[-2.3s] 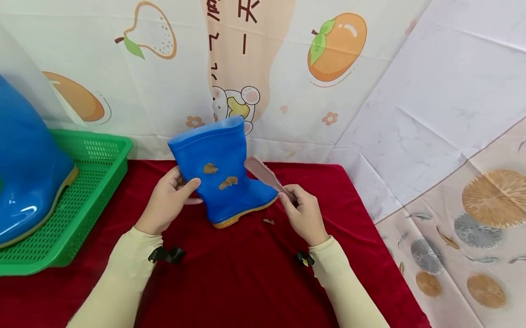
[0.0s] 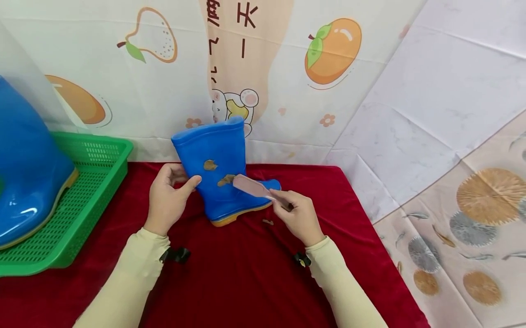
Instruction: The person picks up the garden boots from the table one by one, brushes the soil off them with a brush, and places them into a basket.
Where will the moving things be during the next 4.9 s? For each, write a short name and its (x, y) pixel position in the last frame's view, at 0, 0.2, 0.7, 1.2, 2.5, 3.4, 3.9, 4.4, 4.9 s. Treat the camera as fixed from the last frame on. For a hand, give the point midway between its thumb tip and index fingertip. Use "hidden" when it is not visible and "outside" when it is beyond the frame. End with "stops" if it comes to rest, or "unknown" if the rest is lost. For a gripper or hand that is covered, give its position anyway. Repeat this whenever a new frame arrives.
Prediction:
left hand: (188, 171) (188, 171) (195, 174) (187, 170) (189, 171) (201, 175) stops

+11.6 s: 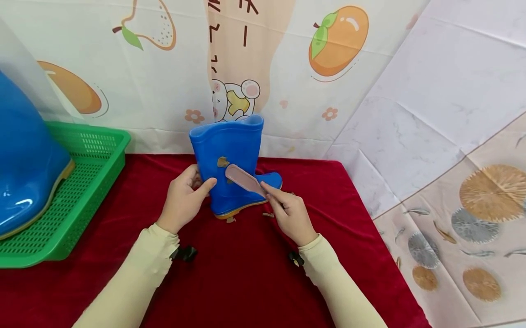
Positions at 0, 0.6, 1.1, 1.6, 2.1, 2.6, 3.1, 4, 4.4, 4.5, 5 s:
pink cleaning brush: (253, 185) (253, 188) (258, 192) (256, 191) (255, 186) (258, 194) (254, 191) (266, 194) (269, 195) (269, 195) (261, 192)
right hand: (262, 191) (260, 200) (265, 203) (261, 203) (263, 200) (264, 203) (261, 203) (273, 203) (277, 202) (277, 202) (269, 200)

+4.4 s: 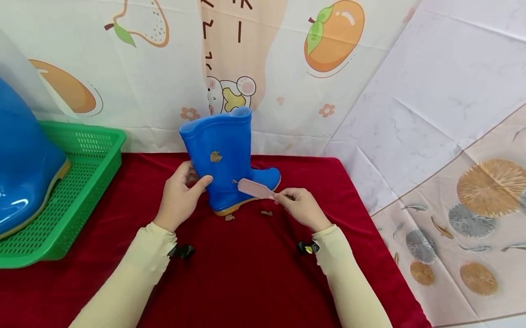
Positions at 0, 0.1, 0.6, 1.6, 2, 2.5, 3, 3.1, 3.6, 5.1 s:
pink cleaning brush: (265, 192) (265, 192) (258, 189) (267, 187) (271, 198) (271, 176) (265, 177) stops
right hand: (274, 200) (274, 199) (266, 198) (274, 196) (279, 204) (280, 189) (272, 192) (272, 191) (274, 191) (269, 188)

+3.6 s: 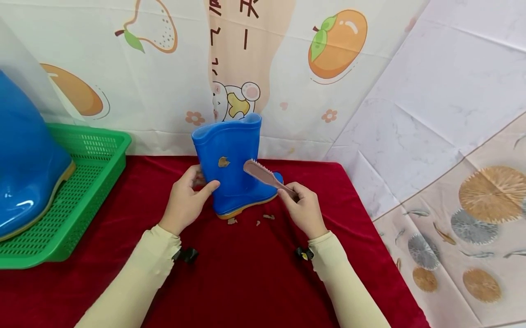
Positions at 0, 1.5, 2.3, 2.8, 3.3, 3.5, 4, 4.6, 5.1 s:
pink cleaning brush: (270, 179) (267, 177) (252, 170) (247, 180) (253, 181) (251, 182) (257, 177) (281, 168) (284, 166)
right hand: (278, 194) (273, 191) (261, 184) (253, 189) (260, 190) (258, 190) (268, 190) (286, 189) (288, 187)

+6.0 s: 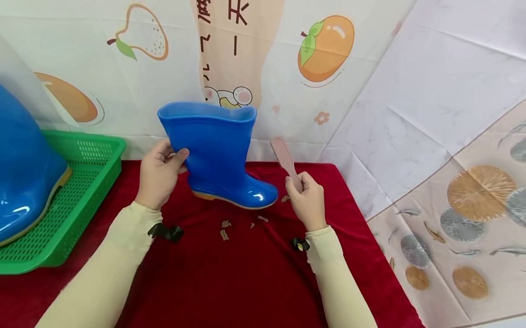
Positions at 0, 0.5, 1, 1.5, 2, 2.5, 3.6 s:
blue rubber garden boot: (216, 159) (209, 161) (209, 168) (212, 162) (213, 174) (211, 176) (220, 172)
left hand: (183, 144) (176, 152) (175, 160) (176, 141) (180, 146) (198, 174) (219, 163)

